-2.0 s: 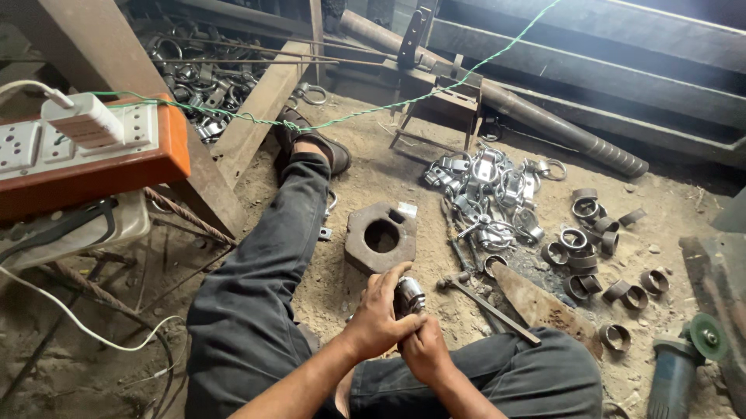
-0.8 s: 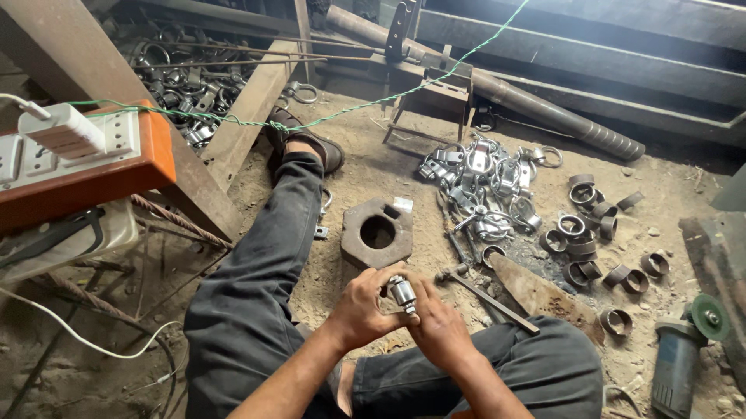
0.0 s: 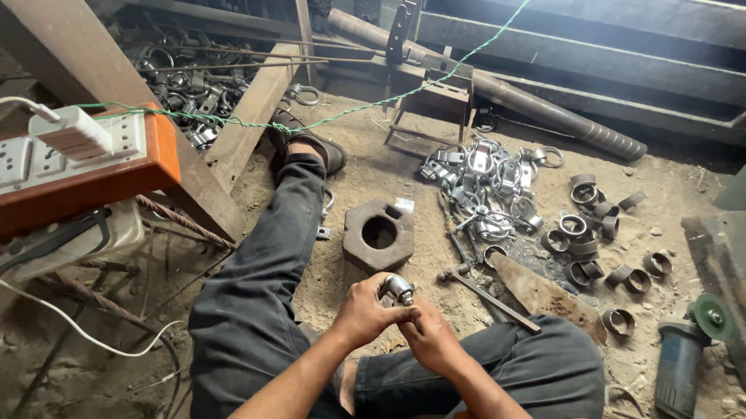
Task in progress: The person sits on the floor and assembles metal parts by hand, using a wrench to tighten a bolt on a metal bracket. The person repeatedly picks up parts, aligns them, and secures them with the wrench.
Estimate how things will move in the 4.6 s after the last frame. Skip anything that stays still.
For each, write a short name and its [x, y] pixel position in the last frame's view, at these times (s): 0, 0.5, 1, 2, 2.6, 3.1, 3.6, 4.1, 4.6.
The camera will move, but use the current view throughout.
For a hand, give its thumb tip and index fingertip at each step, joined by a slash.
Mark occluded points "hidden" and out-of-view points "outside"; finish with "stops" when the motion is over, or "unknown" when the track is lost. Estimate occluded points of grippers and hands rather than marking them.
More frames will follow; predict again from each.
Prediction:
shiny metal bracket with bolt and ring: [399, 291] [392, 291] [396, 365] [401, 397] [415, 407] [422, 418] outside [416, 410] [407, 372]
steel open-end wrench: hidden hidden [429, 342] [433, 379] [450, 396] [455, 411] outside [446, 418] [431, 385]
steel open-end wrench: hidden [358, 350] [337, 409] outside outside hidden hidden hidden hidden
left hand: [420, 311]/[400, 290] [407, 295]/[394, 282] [405, 361]/[406, 361] [420, 415]/[417, 399] outside/[429, 412] outside outside outside/[427, 418] [427, 399]/[408, 367]
right hand: [403, 319]/[404, 311] [393, 326]/[400, 295] [448, 353]/[442, 348] [448, 382]/[440, 373] [465, 405]/[458, 388] outside/[463, 402] outside/[462, 416] outside/[457, 416] [440, 397]/[434, 375]

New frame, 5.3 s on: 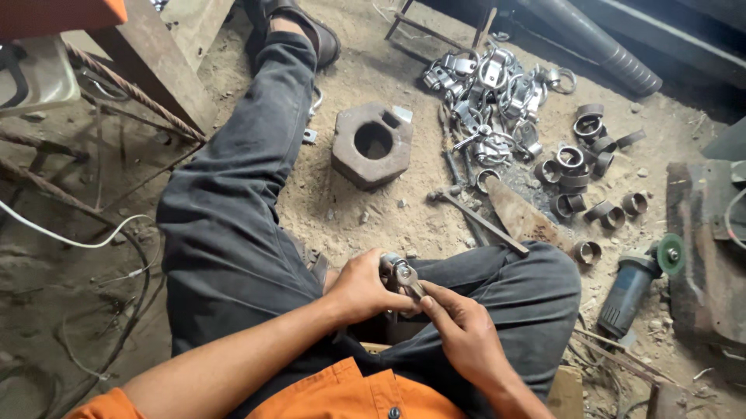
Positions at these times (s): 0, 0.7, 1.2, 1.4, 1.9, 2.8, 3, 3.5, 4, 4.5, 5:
shiny metal bracket with bolt and ring: [394, 275] [405, 268] [402, 263] [404, 265] stops
steel open-end wrench: [417, 290] [437, 258] [425, 253] [428, 256] [425, 248] [427, 261] [427, 266] [435, 261] [425, 250] [432, 248] [413, 243]
left hand: [413, 307]/[390, 269] [419, 282]/[406, 262] [417, 281]/[409, 263] [419, 281]/[409, 259] [419, 282]/[409, 260] [418, 281]/[409, 263] [418, 282]/[408, 262] [420, 285]/[408, 262] [420, 278]/[408, 259] [419, 282]/[404, 261] [421, 282]/[406, 265]
right hand: [424, 299]/[414, 283] [445, 263]/[438, 252] [432, 253]/[432, 250] [434, 261]/[435, 255] [431, 248]/[437, 241] [431, 267]/[446, 269] [432, 271]/[444, 274] [446, 261]/[453, 260] [428, 248]/[449, 247] [434, 249]/[459, 249] [414, 250]/[429, 226]

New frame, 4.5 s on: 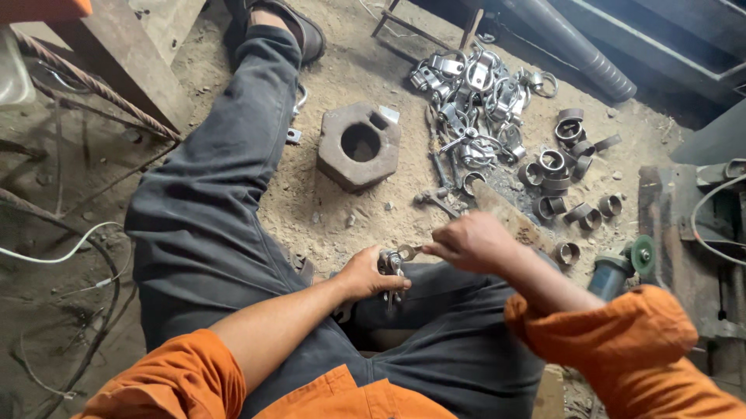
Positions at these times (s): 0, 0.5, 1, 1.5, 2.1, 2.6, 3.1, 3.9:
steel open-end wrench: [420, 250] [401, 245] [410, 250] [415, 262] [401, 248] [407, 251] [411, 251] [408, 260]
right hand: [423, 251]/[448, 251] [402, 253]/[418, 227] [412, 258]/[434, 241] [415, 262]/[436, 262] [405, 256]/[425, 233] [408, 255]/[429, 240] [413, 257]/[440, 251] [408, 260]/[428, 261]

